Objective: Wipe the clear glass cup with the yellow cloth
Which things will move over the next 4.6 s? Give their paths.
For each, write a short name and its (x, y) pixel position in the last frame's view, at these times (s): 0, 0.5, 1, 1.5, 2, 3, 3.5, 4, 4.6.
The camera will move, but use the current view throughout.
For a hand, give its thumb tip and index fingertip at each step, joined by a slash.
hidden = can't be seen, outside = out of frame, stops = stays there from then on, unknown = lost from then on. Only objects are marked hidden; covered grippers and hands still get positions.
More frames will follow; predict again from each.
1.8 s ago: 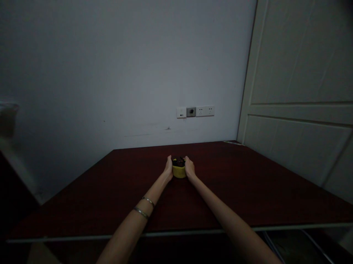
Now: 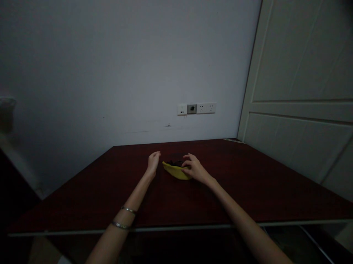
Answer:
yellow cloth with dark backing: (177, 172) (185, 163) (184, 160) (184, 160) (187, 154) (179, 159) (181, 165) (182, 165) (184, 153)
left hand: (160, 154)/(161, 152) (177, 165)/(176, 155) (181, 159)/(181, 156) (184, 158)/(183, 154) (178, 173)/(173, 159) (181, 174)/(178, 161) stops
right hand: (183, 170)/(182, 168) (185, 156)/(186, 154) (185, 155)/(187, 146) (186, 163)/(186, 150) (191, 158)/(185, 151) (182, 167)/(181, 169) (186, 168)/(180, 167) (178, 165)/(180, 166) (187, 154)/(184, 156)

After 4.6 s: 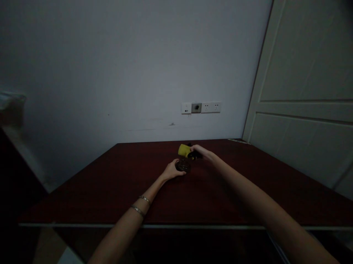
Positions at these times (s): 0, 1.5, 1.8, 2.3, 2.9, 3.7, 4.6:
yellow cloth with dark backing: (188, 152) (183, 165) (187, 165) (190, 152) (182, 152) (180, 159) hidden
left hand: (185, 174)/(181, 160) (185, 174)/(181, 161) (185, 174)/(181, 162) (185, 174)/(180, 158) (182, 149)/(181, 146) (183, 161)/(186, 158) unknown
right hand: (191, 153)/(188, 155) (187, 165)/(187, 165) (184, 164)/(185, 165) (192, 155)/(189, 155) (186, 155)/(185, 149) (183, 177)/(184, 156) (182, 177)/(184, 158)

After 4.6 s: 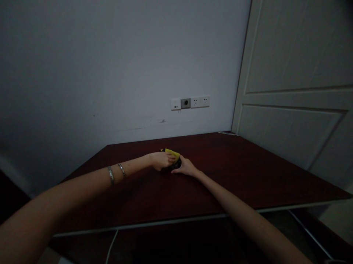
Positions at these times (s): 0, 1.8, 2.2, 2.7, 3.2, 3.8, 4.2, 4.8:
yellow cloth with dark backing: hidden (169, 161) (168, 149) (174, 141) (175, 149) (175, 158) (172, 157) (176, 157)
right hand: (173, 173)/(175, 154) (173, 172)/(177, 158) (174, 173)/(176, 157) (179, 143)/(177, 141) unknown

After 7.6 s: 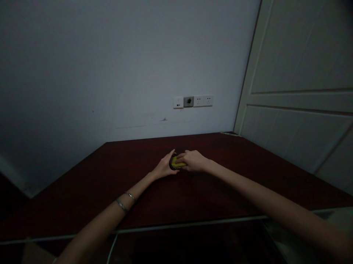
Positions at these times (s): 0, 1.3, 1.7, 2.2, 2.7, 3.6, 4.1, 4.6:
clear glass cup: (176, 162) (175, 150) (173, 148) (168, 149) (172, 150) (169, 156) (172, 160) (172, 153)
yellow cloth with dark backing: (178, 163) (177, 151) (173, 152) (191, 142) (184, 151) (176, 154) stops
left hand: (178, 172)/(175, 150) (175, 157)/(175, 140) (171, 154)/(171, 140) (172, 157)/(165, 137) (173, 155)/(173, 143) (167, 144)/(175, 150) (174, 149)/(180, 158) (169, 145)/(175, 146)
right hand: (182, 168)/(177, 163) (179, 162)/(172, 149) (173, 155)/(168, 154) (194, 147)/(189, 137) (184, 150)/(185, 143) (186, 158)/(176, 161) (184, 160)/(176, 165) (180, 166)/(171, 156)

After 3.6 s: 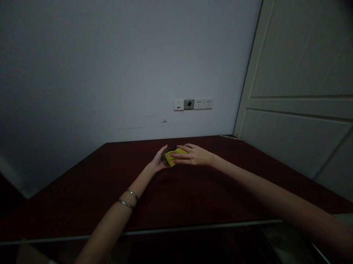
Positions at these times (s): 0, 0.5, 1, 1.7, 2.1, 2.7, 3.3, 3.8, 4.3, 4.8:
clear glass cup: (168, 158) (172, 162) (171, 155) (173, 153) (168, 156) (171, 160) (172, 162) (174, 164) stops
yellow cloth with dark backing: (175, 156) (177, 158) (177, 158) (183, 154) (190, 147) (191, 149) (196, 148) (191, 149) (176, 154) (177, 156)
left hand: (167, 146)/(174, 152) (173, 151)/(179, 161) (169, 147)/(175, 148) (169, 143)/(177, 145) (162, 149)/(172, 149) (164, 153)/(174, 154) (165, 156)/(179, 157) (166, 157)/(180, 160) (170, 156)/(183, 161) (169, 155)/(184, 161)
right hand: (185, 160)/(175, 163) (183, 163)/(175, 167) (179, 169)/(170, 158) (191, 152)/(190, 153) (192, 147)/(192, 141) (192, 151)/(193, 145) (198, 147)/(197, 144) (190, 146)/(190, 142) (180, 157)/(170, 154) (182, 158)/(170, 155)

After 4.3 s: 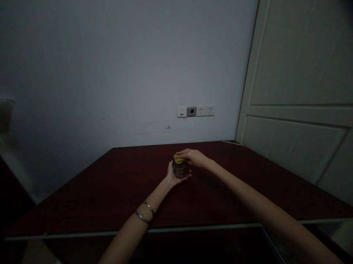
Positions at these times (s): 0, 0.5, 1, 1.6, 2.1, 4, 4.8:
yellow cloth with dark backing: (181, 158) (183, 160) (186, 161) (186, 166) (191, 164) (190, 165) (184, 161)
right hand: (186, 161)/(175, 158) (187, 162)/(176, 159) (192, 164)/(180, 158) (193, 172)/(186, 168) (195, 165)/(183, 159) (198, 170)/(186, 165) (188, 163)/(178, 158)

